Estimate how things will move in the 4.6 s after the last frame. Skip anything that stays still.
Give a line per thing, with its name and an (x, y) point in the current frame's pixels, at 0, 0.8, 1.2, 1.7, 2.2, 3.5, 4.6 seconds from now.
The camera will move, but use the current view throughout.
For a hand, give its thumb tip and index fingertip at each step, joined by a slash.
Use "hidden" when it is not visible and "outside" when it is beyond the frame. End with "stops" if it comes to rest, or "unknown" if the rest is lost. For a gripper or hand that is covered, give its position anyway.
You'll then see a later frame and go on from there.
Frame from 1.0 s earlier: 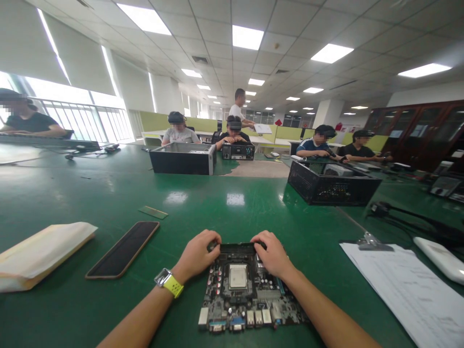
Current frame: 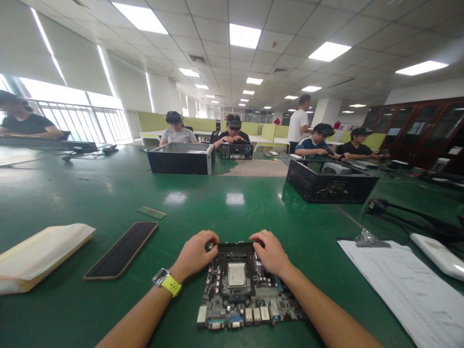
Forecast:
computer motherboard: (249, 280) (250, 281) (253, 277) (292, 217) (296, 214) (250, 287) (250, 286)
left hand: (214, 246)/(218, 246) (213, 239)/(216, 234) (212, 235)/(212, 233) (209, 238)/(210, 239) (211, 239)/(212, 241) (218, 251)/(222, 249) (215, 248)/(218, 249)
right hand: (256, 243)/(250, 242) (224, 269)/(231, 245) (192, 325)/(202, 294) (276, 228)/(274, 222) (277, 222)/(278, 219) (255, 249)/(250, 249) (256, 248)/(251, 248)

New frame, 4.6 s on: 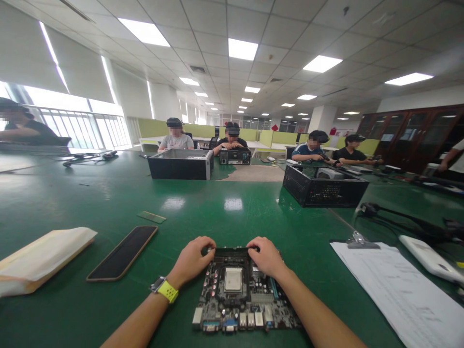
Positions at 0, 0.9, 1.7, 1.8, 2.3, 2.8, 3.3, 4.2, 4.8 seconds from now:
computer motherboard: (246, 286) (246, 286) (247, 284) (247, 285) (287, 218) (288, 219) (245, 284) stops
left hand: (213, 250)/(215, 251) (213, 251)/(216, 252) (207, 239)/(209, 239) (207, 239)/(208, 239) (208, 240)/(210, 242) (211, 243)/(212, 244) (219, 254)/(224, 235) (219, 249)/(224, 246) (219, 246)/(223, 247)
right hand: (251, 250)/(247, 250) (252, 250)/(247, 250) (178, 336)/(198, 283) (182, 336)/(195, 293) (269, 232)/(269, 223) (268, 232)/(272, 225) (230, 264)/(232, 251) (251, 247)/(246, 249) (255, 249)/(246, 246)

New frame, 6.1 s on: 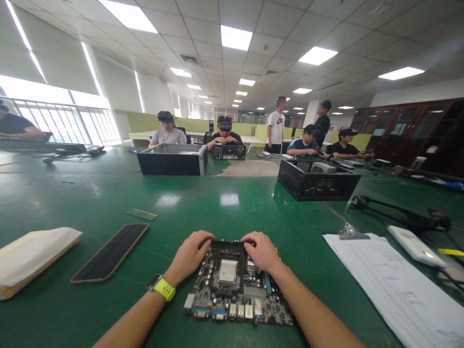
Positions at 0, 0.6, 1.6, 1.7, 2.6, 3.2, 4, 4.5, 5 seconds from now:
computer motherboard: (241, 278) (240, 278) (240, 278) (240, 278) (240, 278) (240, 278) (239, 279) (242, 278) (265, 241)
left hand: (210, 242)/(215, 241) (211, 242)/(214, 242) (211, 243)/(214, 242) (211, 243)/(214, 242) (211, 244)/(215, 242) (211, 241)/(215, 242) (208, 236)/(209, 231) (203, 233)/(203, 229) (203, 233)/(204, 232)
right hand: (247, 244)/(241, 244) (247, 245)/(241, 244) (246, 245)/(242, 245) (245, 245)/(241, 245) (245, 245)/(241, 245) (245, 244)/(241, 244) (220, 258)/(224, 244) (183, 316)/(195, 287) (231, 266)/(231, 253)

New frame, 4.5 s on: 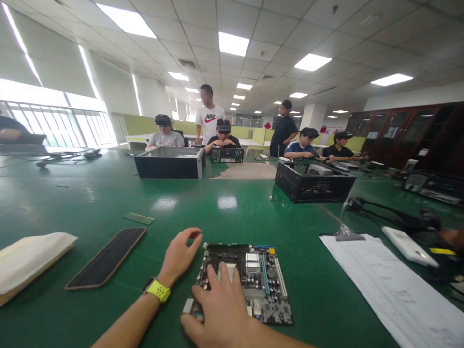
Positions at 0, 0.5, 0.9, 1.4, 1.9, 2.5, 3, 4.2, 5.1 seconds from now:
computer motherboard: (240, 281) (263, 243) (286, 217) (242, 268) (232, 278) (232, 279) (231, 278) (280, 215) (231, 280)
left hand: (201, 236)/(201, 233) (201, 237)/(202, 235) (204, 238)/(204, 237) (208, 243)/(209, 235) (206, 250)/(210, 245) (205, 247)/(208, 247) (205, 247)/(208, 247) (201, 239)/(203, 238) (210, 254)/(213, 237)
right hand: (181, 321)/(193, 291) (229, 269)/(230, 256) (272, 229)/(270, 223) (201, 296)/(212, 271) (234, 246)/(234, 241) (236, 244)/(233, 245) (236, 243)/(233, 244) (266, 229)/(263, 222) (202, 287)/(206, 280)

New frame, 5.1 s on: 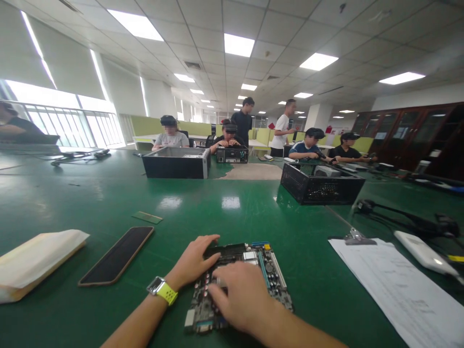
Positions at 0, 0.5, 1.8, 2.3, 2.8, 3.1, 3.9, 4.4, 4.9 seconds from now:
computer motherboard: (239, 282) (239, 282) (238, 282) (238, 282) (238, 282) (239, 283) (284, 219) (289, 215) (242, 283)
left hand: (218, 255)/(221, 238) (215, 250)/(217, 244) (209, 248)/(212, 247) (209, 248)/(212, 247) (207, 241)/(211, 244) (205, 238)/(208, 241) (206, 236)/(207, 240) (210, 239)/(210, 241) (221, 257)/(225, 235)
right hand: (211, 289)/(215, 282) (241, 250)/(236, 247) (244, 245)/(239, 246) (243, 246)/(238, 247) (243, 247)/(238, 245) (218, 261)/(222, 248) (265, 231)/(266, 224) (271, 226)/(275, 221) (191, 325)/(208, 301)

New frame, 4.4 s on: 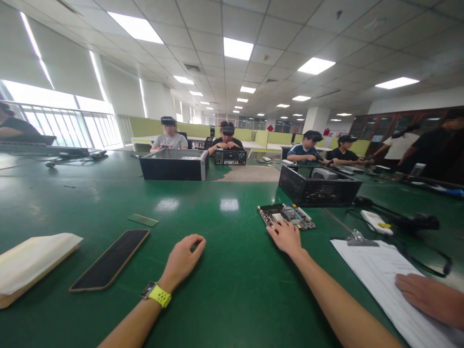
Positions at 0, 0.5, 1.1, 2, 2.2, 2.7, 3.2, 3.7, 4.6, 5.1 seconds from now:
computer motherboard: (286, 217) (237, 287) stops
left hand: (206, 242)/(206, 244) (217, 260)/(221, 238) (211, 259)/(216, 251) (207, 252)/(213, 247) stops
right hand: (268, 228)/(272, 223) (185, 332)/(202, 306) (237, 255)/(232, 252) (242, 253)/(233, 248) (242, 254)/(233, 248) (243, 253)/(233, 248) (244, 253)/(233, 248) (243, 253)/(233, 248) stops

